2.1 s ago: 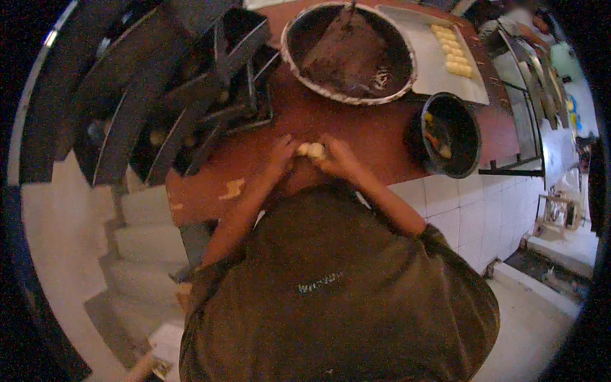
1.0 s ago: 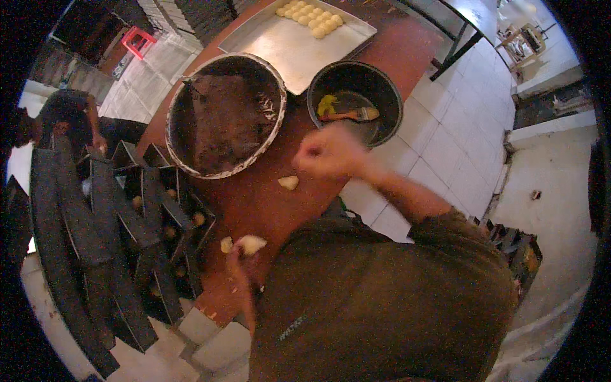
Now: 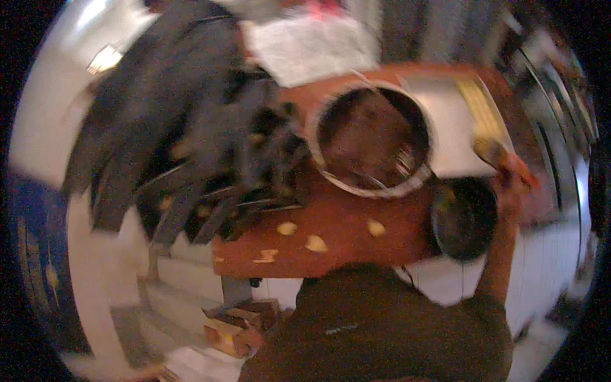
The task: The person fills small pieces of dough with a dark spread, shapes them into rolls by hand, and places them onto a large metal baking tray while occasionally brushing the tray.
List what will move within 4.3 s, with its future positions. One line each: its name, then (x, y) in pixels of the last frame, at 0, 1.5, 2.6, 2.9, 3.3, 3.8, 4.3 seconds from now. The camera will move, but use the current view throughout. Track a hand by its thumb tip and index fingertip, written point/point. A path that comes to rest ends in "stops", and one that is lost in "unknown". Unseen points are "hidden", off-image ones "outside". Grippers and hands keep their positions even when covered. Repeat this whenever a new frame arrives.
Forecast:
orange-handled pastry brush: (506, 161) (83, 136) (153, 23) (40, 136) (482, 149) hidden hidden
metal spoon: hidden hidden hidden hidden hidden (421, 178) (364, 162)
large metal baking tray: (119, 86) (125, 115) (121, 111) (127, 102) (110, 98) stops
left hand: (243, 295)/(245, 302) (99, 177)/(85, 178) (102, 176)/(87, 175) (102, 172)/(86, 171) (229, 243)/(206, 225) (315, 271)/(290, 245) (310, 243)/(307, 230)
right hand: (502, 160)/(500, 156) (93, 125)/(98, 124) (199, 6)/(194, 11) (102, 57)/(109, 63) (475, 140)/(490, 145) (424, 173)/(430, 173) (371, 168)/(374, 163)

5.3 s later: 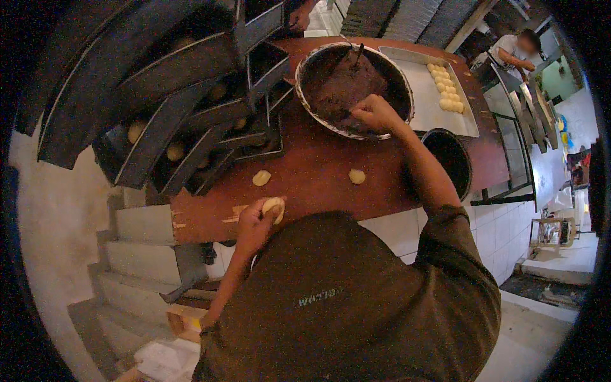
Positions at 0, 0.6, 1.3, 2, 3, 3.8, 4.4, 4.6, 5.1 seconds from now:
pale dough piece: (274, 208) (288, 189) (254, 174) (263, 181) (288, 197) (282, 170) hidden hidden hidden
pale dough piece: (262, 178) (262, 178) (262, 178) (262, 178) (262, 178) (262, 178) (262, 178) (264, 175) (254, 188)
metal spoon: (351, 114) (321, 162) (337, 144) (357, 122) (357, 122) (357, 122) (357, 122) (357, 122) hidden
left hand: (279, 204)/(279, 195) (281, 185)/(286, 179) (223, 173)/(247, 158) (266, 182)/(263, 168) (284, 195)/(263, 155) (287, 185)/(278, 163) (277, 199)/(266, 184) (266, 181)/(259, 170) (260, 201)/(246, 187)
right hand: (353, 116)/(358, 118) (328, 169)/(319, 151) (319, 135)/(316, 121) (273, 184)/(269, 169) (288, 192)/(282, 182) (298, 175)/(289, 163) (310, 202)/(311, 190) (300, 170)/(305, 163) (304, 188)/(303, 174)

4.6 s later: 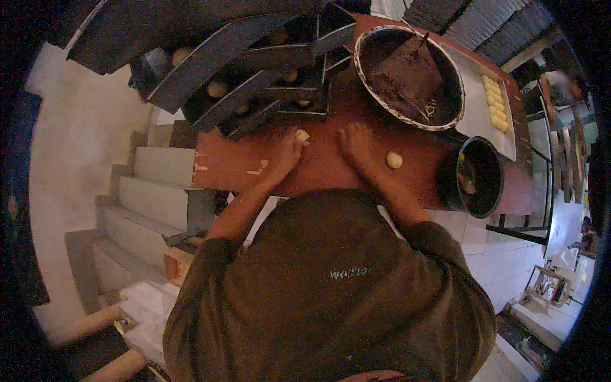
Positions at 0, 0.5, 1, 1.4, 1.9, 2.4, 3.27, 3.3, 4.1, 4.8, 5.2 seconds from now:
pale dough piece: (302, 137) (289, 143) (285, 145) (263, 145) (322, 141) (277, 166) (297, 119) (289, 116) (312, 138) (325, 124) (325, 144)
metal spoon: (414, 105) hidden hidden hidden (408, 96) (402, 109) (351, 137) (367, 129) (415, 99) stops
left hand: (302, 143)/(297, 131) (292, 160)/(281, 143) (298, 148)/(274, 133) (267, 153)/(258, 147) (319, 151)/(316, 137) (277, 175)/(277, 170) (268, 121)/(286, 115) (263, 124)/(280, 116) (305, 151)/(309, 139) (313, 137)/(325, 124) (317, 150)/(314, 130)
right hand: (338, 141)/(345, 135) (337, 160)/(340, 146) unknown

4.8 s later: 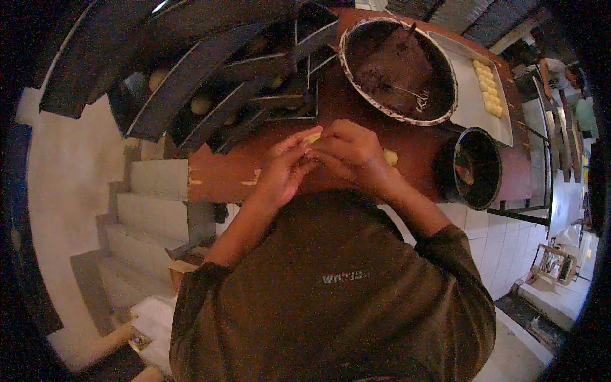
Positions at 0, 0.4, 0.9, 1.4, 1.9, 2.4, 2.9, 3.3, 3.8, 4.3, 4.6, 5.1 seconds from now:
pale dough piece: (312, 139) (313, 156) (325, 147) (319, 174) (336, 173) (351, 173) outside hidden hidden hidden hidden hidden
pale dough piece: (390, 158) (390, 158) (390, 158) (390, 158) (390, 158) (390, 158) (390, 158) (390, 158) (319, 147) (297, 164) (297, 166) (290, 161)
metal spoon: (407, 92) (407, 92) (407, 92) (407, 92) (407, 92) (407, 92) (407, 92) (407, 92) (407, 92) (381, 85) (382, 92) (354, 117)
left hand: (303, 145)/(314, 130) (308, 158)/(303, 136) (322, 168)/(314, 136) (321, 183)/(307, 170) (270, 181)/(263, 171) (299, 172)/(286, 150) (294, 154)/(282, 138) (288, 174)/(280, 159) (317, 153)/(321, 150) (305, 171)/(288, 145) (302, 169)/(291, 147) (291, 170)/(290, 167)
right hand: (320, 156)/(318, 140) (326, 158)/(324, 147) (336, 153)/(330, 138) (322, 178)/(316, 164) (330, 163)/(330, 154) (359, 182)/(354, 170) outside outside (335, 160)/(335, 155) (395, 94)/(393, 90) (391, 98)/(386, 90) (364, 130)/(352, 121)

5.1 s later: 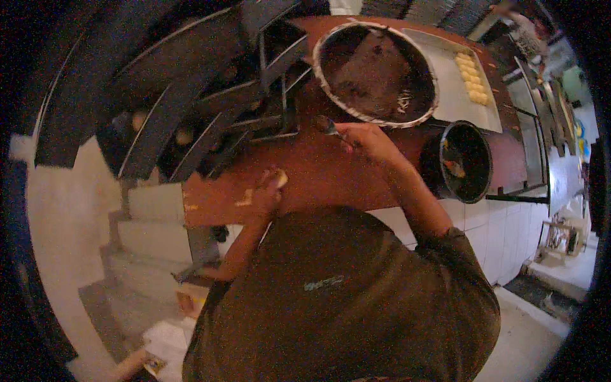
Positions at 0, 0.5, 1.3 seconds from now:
pale dough piece: (279, 179) (273, 160) (289, 174)
metal spoon: (333, 130) (292, 159) (379, 98)
left hand: (281, 187)/(280, 183) (244, 155)/(259, 147) (288, 174)/(292, 157)
right hand: (346, 141)/(332, 133) (321, 178)/(308, 161) (295, 168)/(293, 157)

